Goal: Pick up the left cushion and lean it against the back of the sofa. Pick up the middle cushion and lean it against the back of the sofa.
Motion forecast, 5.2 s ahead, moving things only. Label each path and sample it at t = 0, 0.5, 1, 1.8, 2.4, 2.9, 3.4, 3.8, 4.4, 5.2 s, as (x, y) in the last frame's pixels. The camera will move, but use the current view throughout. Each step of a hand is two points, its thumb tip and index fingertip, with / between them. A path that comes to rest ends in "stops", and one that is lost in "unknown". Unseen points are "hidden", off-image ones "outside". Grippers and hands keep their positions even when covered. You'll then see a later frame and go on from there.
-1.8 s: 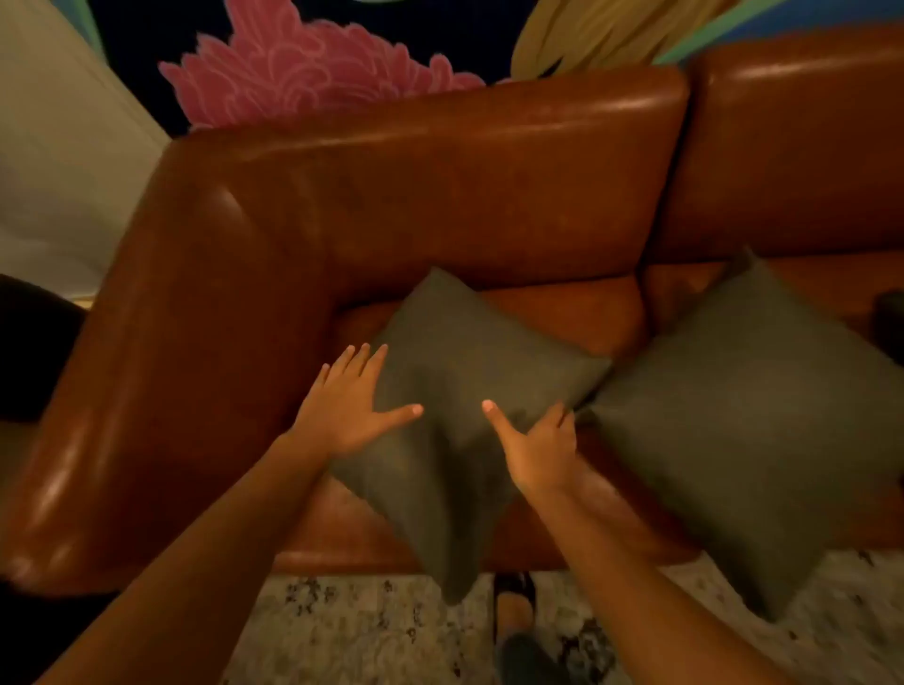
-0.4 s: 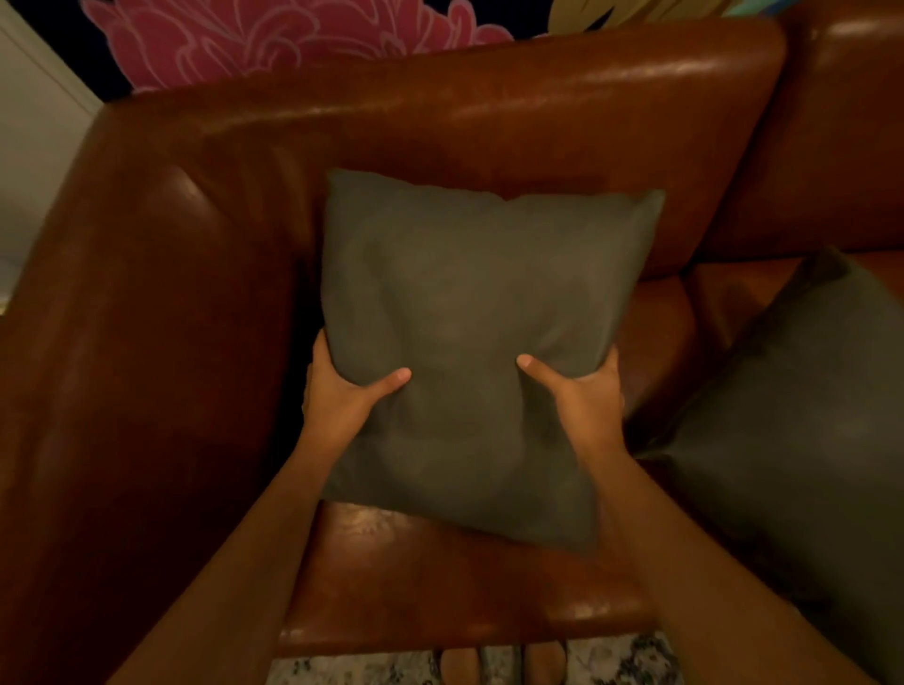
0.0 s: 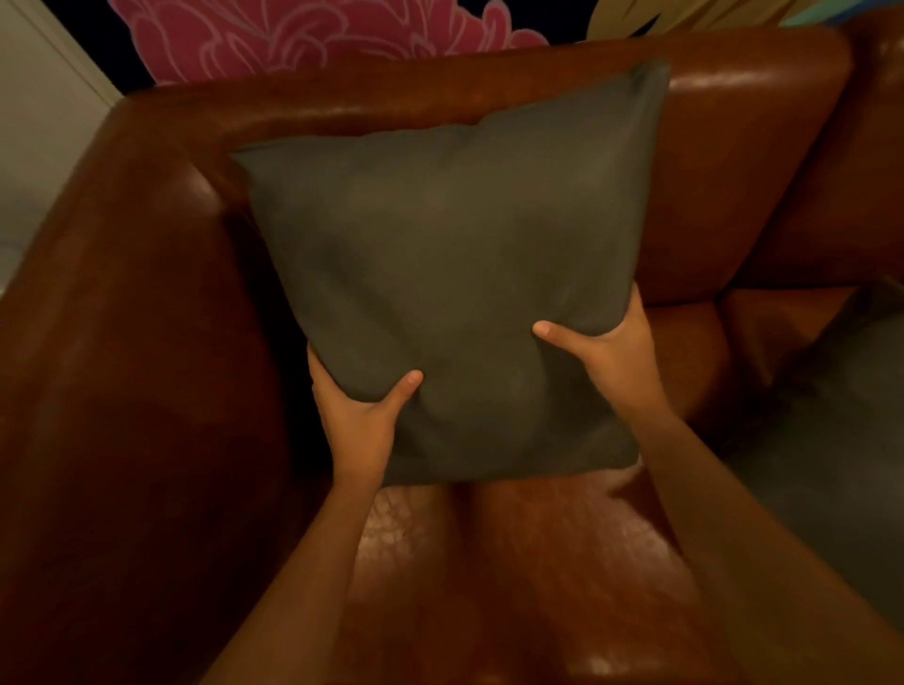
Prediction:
gray square cushion: (466, 297) (484, 289) (508, 273) (495, 268) (462, 293) stops
gray square cushion: (840, 452) (840, 452) (840, 452) (840, 452) (840, 452) (840, 452) (840, 452) (826, 499) (884, 377) (762, 252)
left hand: (422, 372)/(322, 331) (440, 352)/(350, 311) (466, 345)/(372, 301) (510, 362)/(458, 253) (705, 378)/(662, 265) outside outside/(898, 373) outside/(854, 357) outside (882, 298)/(757, 244)
right hand: (535, 328)/(599, 269) (553, 316)/(591, 270) (564, 301)/(652, 252) (505, 371)/(551, 251) (710, 352)/(852, 303) outside outside outside outside outside

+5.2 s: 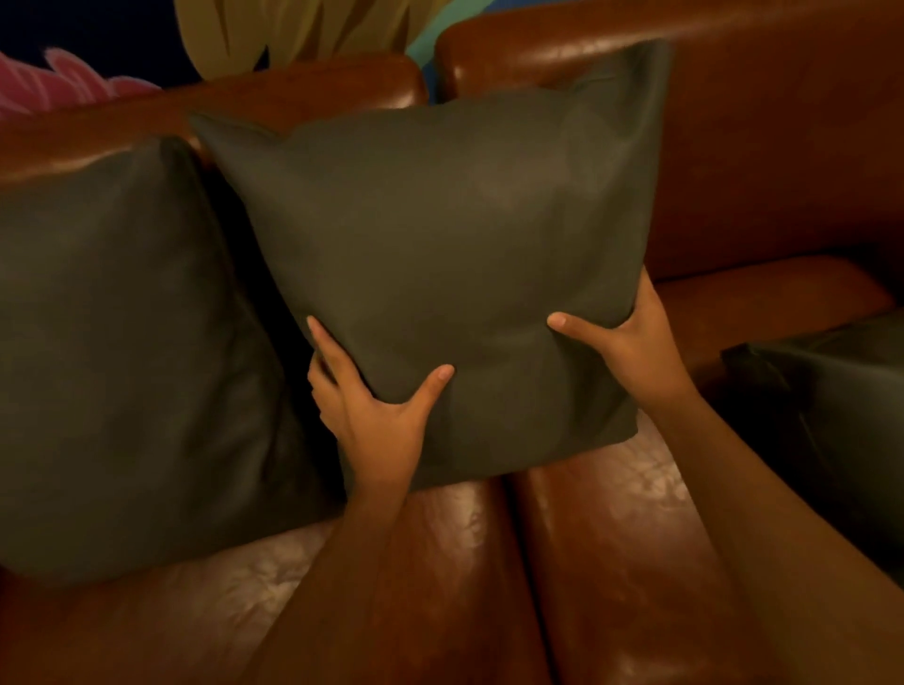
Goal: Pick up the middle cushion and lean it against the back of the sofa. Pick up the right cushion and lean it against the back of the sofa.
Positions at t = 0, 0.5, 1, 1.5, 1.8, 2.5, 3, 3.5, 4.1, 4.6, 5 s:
gray square cushion: (466, 282) (453, 280) (454, 276) (539, 280) stops
gray square cushion: (840, 431) (840, 431) (840, 431) (840, 431) (840, 431) (840, 431) outside outside outside outside outside
left hand: (447, 363)/(310, 320) (457, 366)/(324, 326) (496, 394)/(428, 273) (511, 406)/(433, 283) (657, 381)/(615, 263) outside outside outside/(900, 260) outside/(789, 194) (861, 261)/(717, 209) (866, 291)/(724, 242)
right hand: (542, 316)/(599, 245) (519, 339)/(635, 253) (471, 416)/(501, 272) (490, 419)/(540, 275) (715, 361)/(870, 281) outside outside outside outside outside outside

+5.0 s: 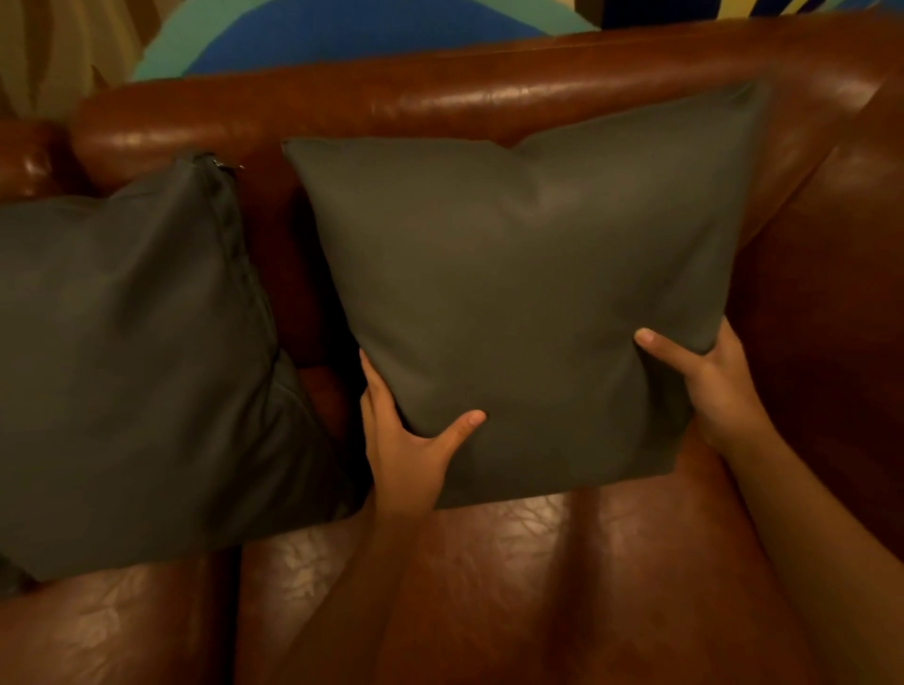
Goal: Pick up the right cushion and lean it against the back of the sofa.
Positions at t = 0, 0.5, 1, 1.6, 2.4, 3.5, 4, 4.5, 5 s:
gray square cushion: (530, 304) (526, 304) (526, 304) (526, 304) (526, 304) (525, 312) (538, 300) (543, 300) (566, 299)
left hand: (483, 411)/(367, 343) (508, 394)/(392, 324) (532, 366)/(464, 277) (535, 378)/(467, 283) (549, 385)/(472, 285) (491, 399)/(411, 342) (502, 376)/(391, 319) (553, 426)/(513, 301) (530, 434)/(476, 302)
right hand: (634, 331)/(664, 291) (573, 368)/(686, 254) (511, 375)/(576, 263) (515, 390)/(585, 269) (542, 399)/(618, 267) (624, 364)/(690, 285) (622, 359)/(701, 281) (549, 429)/(614, 278) (529, 418)/(609, 283)

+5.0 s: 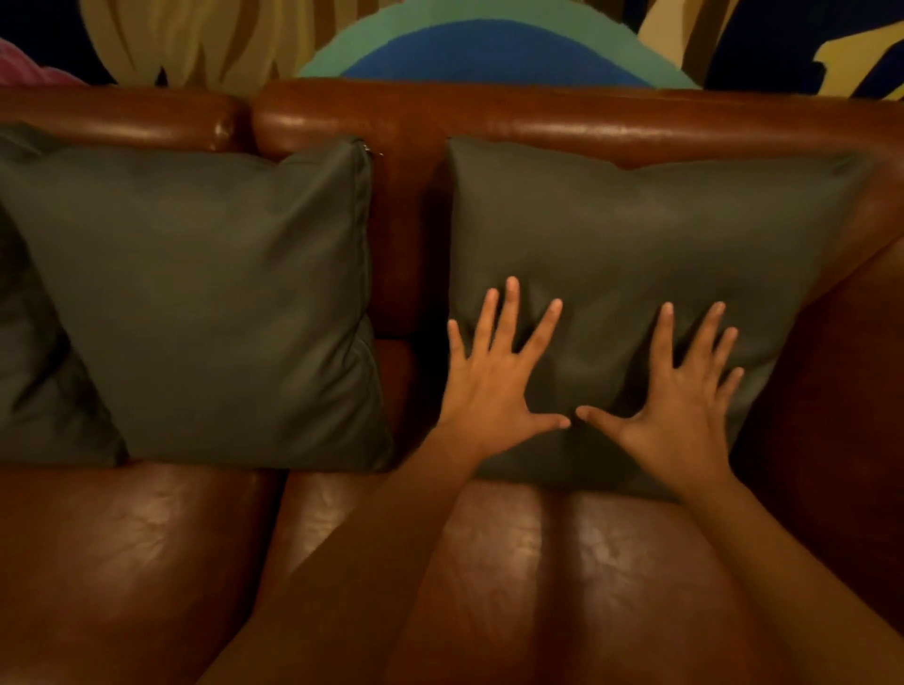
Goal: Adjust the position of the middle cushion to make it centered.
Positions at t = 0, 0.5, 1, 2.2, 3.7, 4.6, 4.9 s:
gray square cushion: (35, 374) (35, 374) (35, 374) (35, 374) (35, 374) (35, 374) outside
gray square cushion: (219, 304) (219, 304) (236, 304) (273, 300) (297, 305) stops
left hand: (569, 423)/(547, 296) (258, 347)/(166, 239) (127, 356)/(44, 292) (162, 357)/(136, 298) (202, 438)/(165, 317) outside outside
right hand: (570, 410)/(668, 306) (273, 399)/(370, 280) (229, 369)/(366, 300) (247, 364)/(366, 301) (218, 420)/(276, 318) outside/(44, 290) outside/(38, 291)

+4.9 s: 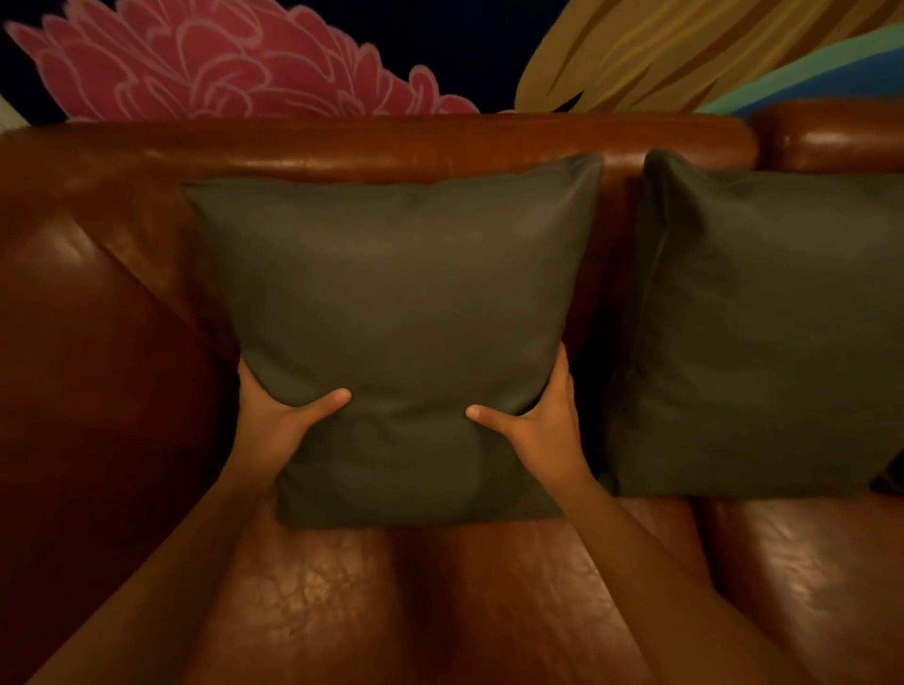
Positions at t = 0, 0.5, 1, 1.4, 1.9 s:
gray square cushion: (407, 346) (378, 330) stops
left hand: (355, 396)/(271, 334) (321, 390)/(240, 327) (336, 389)/(239, 333) (376, 418)/(281, 306) (391, 403)/(310, 297)
right hand: (461, 414)/(547, 333) (443, 403)/(524, 324) (447, 407)/(546, 327) (396, 454)/(465, 316) (395, 439)/(447, 301)

